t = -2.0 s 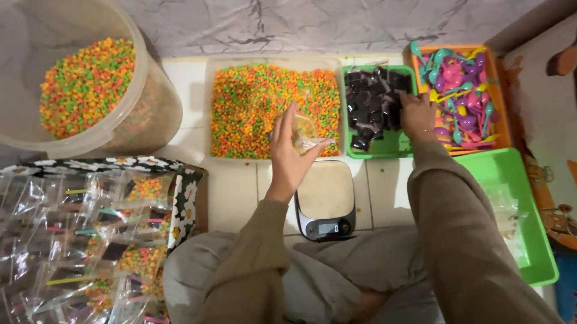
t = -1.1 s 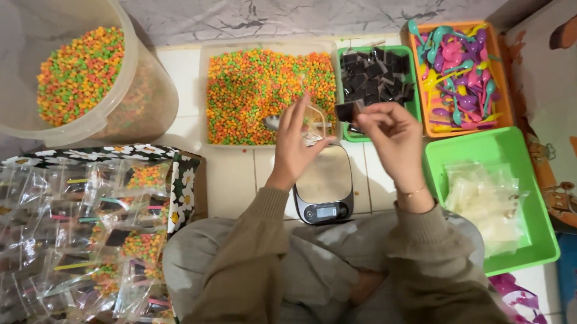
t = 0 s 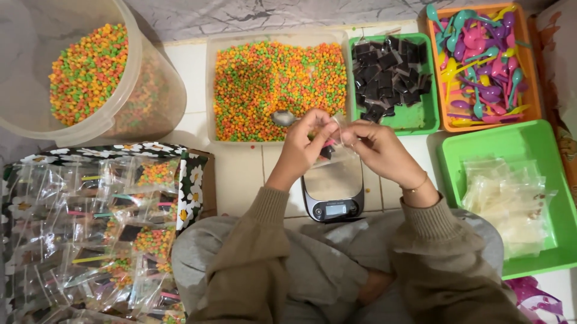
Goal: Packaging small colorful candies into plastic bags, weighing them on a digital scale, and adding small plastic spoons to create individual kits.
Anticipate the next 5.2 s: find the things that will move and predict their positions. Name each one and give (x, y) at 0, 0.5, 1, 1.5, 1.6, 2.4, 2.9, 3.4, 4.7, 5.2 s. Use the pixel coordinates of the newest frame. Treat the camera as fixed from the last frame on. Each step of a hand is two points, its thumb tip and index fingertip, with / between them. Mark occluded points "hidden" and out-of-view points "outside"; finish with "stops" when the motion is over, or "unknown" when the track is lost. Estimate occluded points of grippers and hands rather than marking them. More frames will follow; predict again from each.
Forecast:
clear plastic bag with candies and pink spoon: (330, 144) (329, 139) (335, 136) (333, 137) (333, 138) (333, 142) (334, 138) (334, 139) (342, 143) (320, 129)
small dark sauce sachet: (326, 152) (334, 141) (338, 137) (338, 139) (338, 139) (340, 137) (341, 135) (343, 134) (348, 140) (255, 164)
left hand: (335, 125)/(332, 128) (334, 120)/(331, 116) (341, 125)/(340, 119) (342, 127)/(343, 123) (340, 126)/(342, 122) (341, 132)/(343, 128) (334, 124)/(335, 121) (332, 122)/(331, 116) (343, 132)/(341, 126) (313, 122)/(310, 115)
right hand: (350, 142)/(341, 144) (345, 134)/(356, 118) (347, 133)/(350, 125) (346, 136)/(349, 127) (346, 136)/(349, 128) (344, 138)/(347, 135) (353, 128)/(355, 121) (355, 126)/(358, 118) (348, 133)/(352, 125) (371, 151)/(382, 118)

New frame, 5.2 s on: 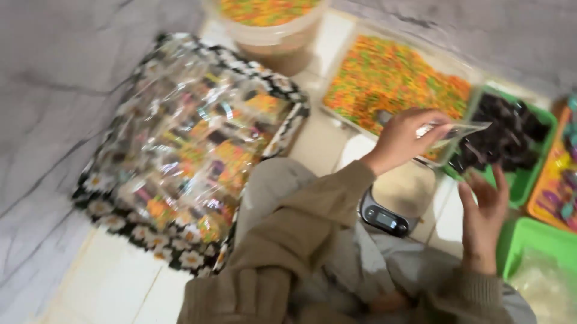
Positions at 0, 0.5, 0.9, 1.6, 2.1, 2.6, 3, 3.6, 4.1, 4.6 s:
clear plastic bag with candies and pink spoon: (448, 140) (283, 102) (176, 180) hidden hidden hidden hidden hidden hidden hidden
small dark sauce sachet: (375, 133) (281, 96) hidden hidden hidden hidden hidden hidden hidden hidden
empty clear zip bag: hidden hidden hidden hidden hidden (534, 321) (536, 321) outside (532, 179) (532, 174)
left hand: (447, 130)/(447, 123) (263, 100)/(256, 88) (151, 173)/(151, 168) (304, 120)/(261, 90) (392, 132)/(396, 107) (395, 131)/(399, 113) (404, 134)/(408, 117) (411, 147)/(421, 131) (488, 172)/(487, 165) (501, 173)/(495, 167)
right hand: (462, 190)/(496, 168) (472, 212)/(487, 203) (473, 211)/(483, 202) (453, 202)/(466, 189) outside outside outside outside (571, 204)/(573, 210) (567, 189)/outside

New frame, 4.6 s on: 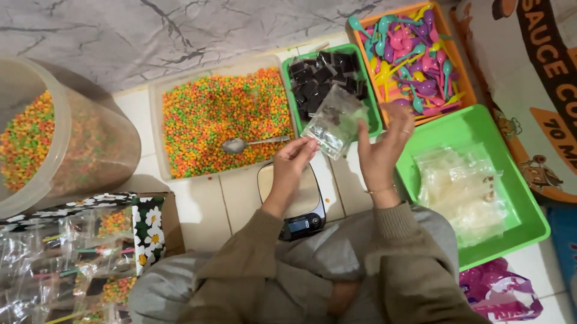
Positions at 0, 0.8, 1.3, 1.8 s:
empty clear zip bag: (335, 122) (312, 144) (311, 145) (315, 151)
left hand: (314, 143)/(312, 138) (318, 150)/(314, 144) (320, 151)/(315, 148) (317, 160)/(305, 169)
right hand: (358, 119)/(382, 103) (319, 162)/(319, 147) (322, 158)/(320, 148) (326, 156)/(325, 148)

